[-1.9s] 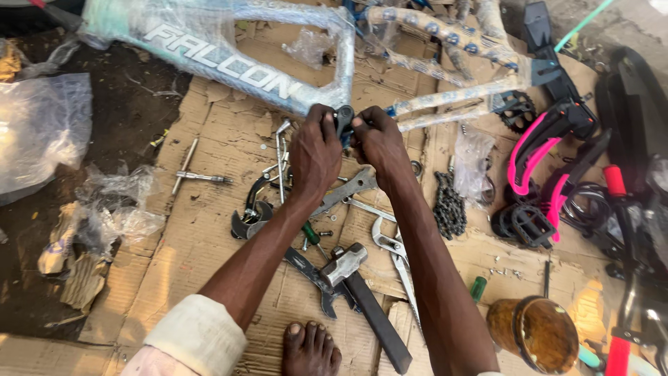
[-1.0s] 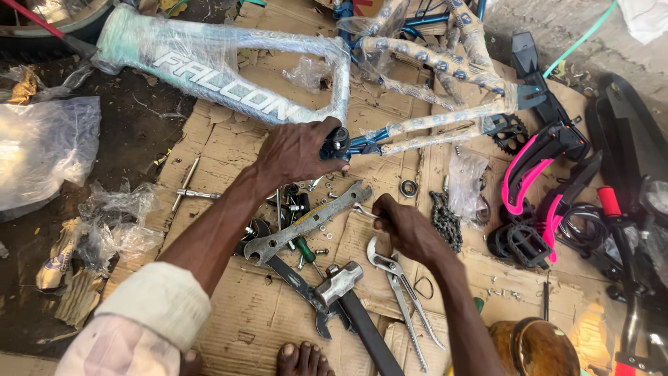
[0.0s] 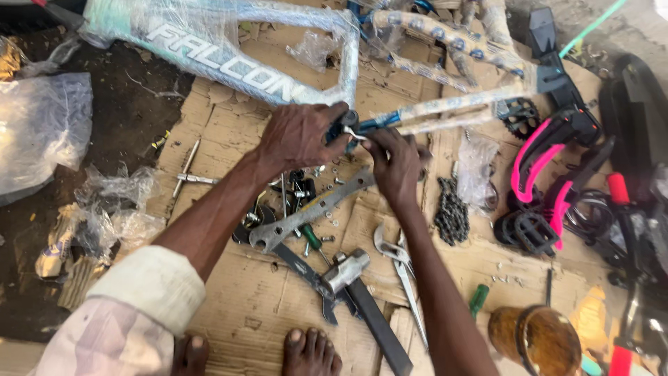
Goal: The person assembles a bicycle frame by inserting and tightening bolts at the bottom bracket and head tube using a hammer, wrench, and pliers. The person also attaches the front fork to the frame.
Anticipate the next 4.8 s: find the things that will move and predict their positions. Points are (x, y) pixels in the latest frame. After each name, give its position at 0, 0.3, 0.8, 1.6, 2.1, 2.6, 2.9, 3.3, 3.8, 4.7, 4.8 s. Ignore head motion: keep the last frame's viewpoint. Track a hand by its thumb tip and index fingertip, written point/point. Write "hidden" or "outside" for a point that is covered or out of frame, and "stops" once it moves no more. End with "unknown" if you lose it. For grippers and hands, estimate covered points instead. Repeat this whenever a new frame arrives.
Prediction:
plastic-wrapped Falcon bicycle frame: (318, 65) (317, 64) (316, 64) (317, 67) (317, 62) (317, 63) (321, 63) (320, 66) (322, 68) (324, 76) (325, 81)
slim silver ring wrench: (384, 145) (389, 131) (387, 146) (384, 125) (388, 144) (390, 129) (391, 136) (395, 143) (391, 180) (384, 242) (384, 242)
left hand: (345, 138)/(338, 120) (346, 140)/(339, 121) (344, 136)/(340, 122) (347, 137)/(338, 126) (346, 143)/(341, 124) (346, 139)/(339, 127) (350, 143)/(340, 128) (355, 146)/(342, 126) (352, 131)/(341, 117) (162, 31)/(159, 33) (170, 18)/(172, 19)
right hand: (365, 141)/(365, 135) (379, 139)/(372, 135) (366, 141)/(365, 142) (369, 137)/(372, 136) (363, 145)/(372, 147) (371, 135)/(377, 135) (365, 139)/(380, 139) (363, 140)/(375, 146) (378, 228)/(380, 219) (382, 116)/(402, 120) (379, 122)/(402, 115)

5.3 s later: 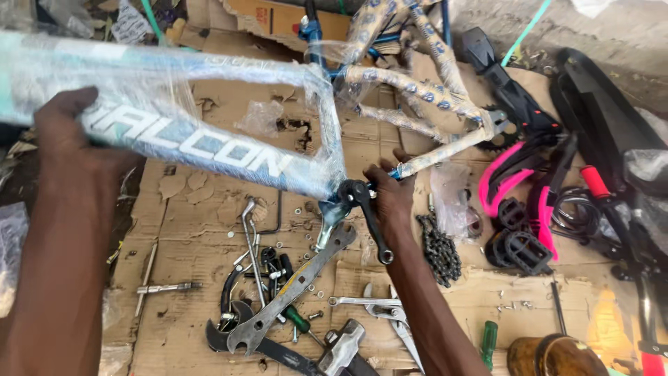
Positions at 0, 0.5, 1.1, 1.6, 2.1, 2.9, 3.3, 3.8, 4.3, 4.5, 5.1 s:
plastic-wrapped Falcon bicycle frame: (292, 131) (309, 157) (332, 191) (305, 145) (308, 158) (320, 197) (295, 213) (308, 199) (331, 208) (356, 211) (372, 205)
left hand: (91, 88)/(107, 79) (94, 186)/(89, 162) (168, 266)/(144, 242) (70, 215)/(98, 177) (27, 178)/(69, 138) (168, 271)/(189, 256) (191, 277)/(172, 274) (118, 287)/(90, 313) (95, 301)/(115, 301) (138, 297)/(138, 281) (177, 277)/(161, 245)
right hand: (372, 170)/(394, 158) (403, 175)/(415, 152) (455, 164)/(432, 157) (398, 226)/(400, 206) (438, 234)/(450, 222) (493, 242)/(455, 229) (453, 255)/(439, 253) (385, 212)/(374, 210) (434, 214)/(440, 210) (473, 213)/(474, 207) (454, 212)/(446, 199)

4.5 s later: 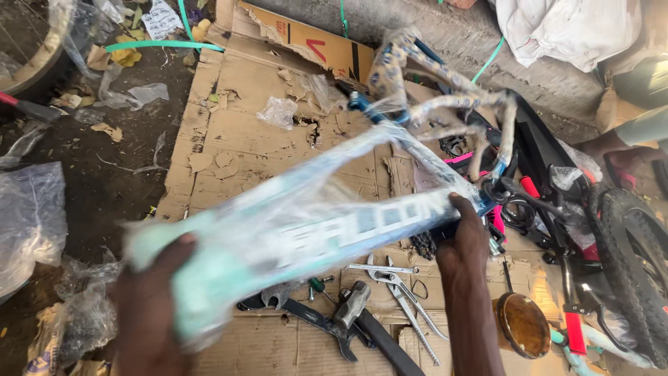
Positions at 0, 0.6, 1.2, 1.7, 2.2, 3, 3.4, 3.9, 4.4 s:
plastic-wrapped Falcon bicycle frame: (371, 188) (382, 185) (314, 183) (378, 190) (386, 192) (390, 198) (376, 189) (385, 189) (381, 202)
steel hammer with black handle: (374, 329) (374, 329) (374, 329) (374, 329) (374, 329) (374, 329) (366, 328) (422, 369) (417, 365)
left hand: (195, 246)/(183, 238) (240, 225)/(216, 204) (126, 266)/(118, 254) (205, 217)/(201, 204) (241, 213)/(231, 203) (225, 217)/(245, 216) (207, 219)/(236, 214) (225, 237)/(230, 232) (228, 245)/(241, 237)
right hand: (452, 197)/(451, 195) (435, 200)/(428, 191) (367, 195)/(364, 189) (422, 200)/(417, 196) outside/(376, 364) outside (364, 350)/(370, 317) (369, 327)/(364, 316) (276, 275)/(281, 269)

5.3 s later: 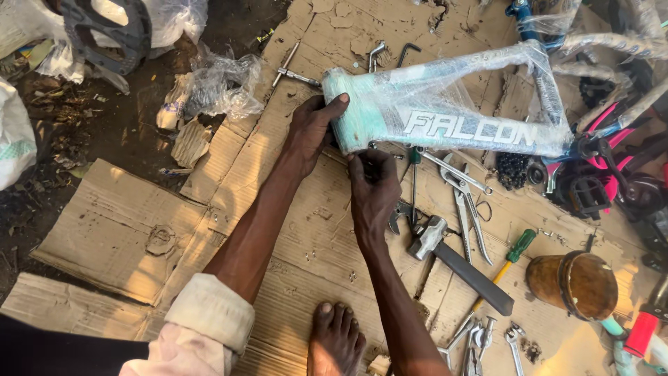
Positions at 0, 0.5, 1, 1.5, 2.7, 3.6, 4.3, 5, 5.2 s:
plastic-wrapped Falcon bicycle frame: (491, 99) (486, 99) (485, 104) (491, 102) (493, 100) (488, 96) (504, 88) (496, 101) (492, 98)
left hand: (344, 98)/(344, 100) (341, 100)/(339, 100) (339, 100)/(337, 100) (341, 99)/(341, 105) (360, 102)/(363, 104) (358, 155)/(360, 106) (357, 143)/(349, 111) (340, 95)/(337, 98) (327, 63)/(331, 63)
right hand: (353, 159)/(363, 155) (351, 157)/(354, 153) (353, 154)/(355, 152) (357, 160)/(352, 154) (364, 174)/(373, 155) (375, 114)/(378, 114) (362, 75)/(371, 67) (362, 108)/(360, 99) (358, 107)/(357, 98)

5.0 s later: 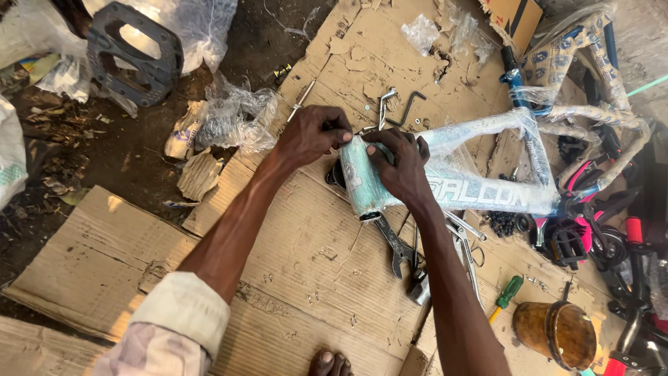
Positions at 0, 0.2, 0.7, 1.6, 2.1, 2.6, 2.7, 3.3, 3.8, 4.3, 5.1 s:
left hand: (348, 135)/(344, 136) (336, 102)/(339, 102) (345, 153)/(352, 133) (341, 143)/(343, 138) (340, 142)/(338, 143) (346, 124)/(348, 123) (339, 116)/(344, 114) (341, 139)/(337, 139) (343, 147)/(344, 145) (345, 137)/(350, 136) (341, 146)/(343, 145)
right hand: (369, 150)/(367, 140) (366, 150)/(365, 140) (363, 155)/(363, 137) (360, 159)/(361, 142) (359, 157)/(361, 143) (360, 156)/(362, 141) (364, 158)/(363, 135) (352, 138)/(355, 137) (368, 122)/(373, 128) (372, 110)/(374, 119) (368, 112)/(366, 112)

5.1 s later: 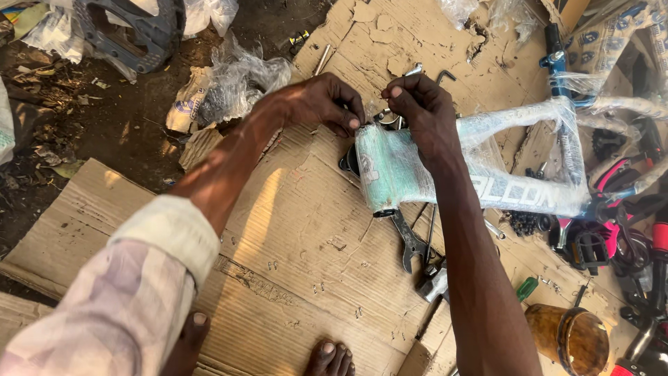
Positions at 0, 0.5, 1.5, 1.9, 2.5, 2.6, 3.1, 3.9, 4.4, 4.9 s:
plastic-wrapped Falcon bicycle frame: (524, 154) (524, 154) (529, 156) (553, 162) (548, 179) (542, 180) (537, 188) (548, 171) (565, 145) (525, 141)
left hand: (358, 126)/(361, 125) (367, 106)/(360, 103) (375, 146)/(363, 135) (397, 151)/(387, 126) (405, 190)/(404, 193) (403, 193)/(405, 194) (396, 181)/(397, 200) (425, 261)/(427, 260) (412, 72)/(424, 74) (390, 69)/(386, 60)
right hand: (392, 90)/(390, 90) (372, 115)/(383, 118) (386, 120)/(387, 126) (448, 189)/(480, 197) (503, 239)/(479, 219) (505, 239)/(478, 221) (494, 244)/(470, 225) (498, 209)/(474, 191) (448, 153)/(425, 143) (445, 256)/(446, 232)

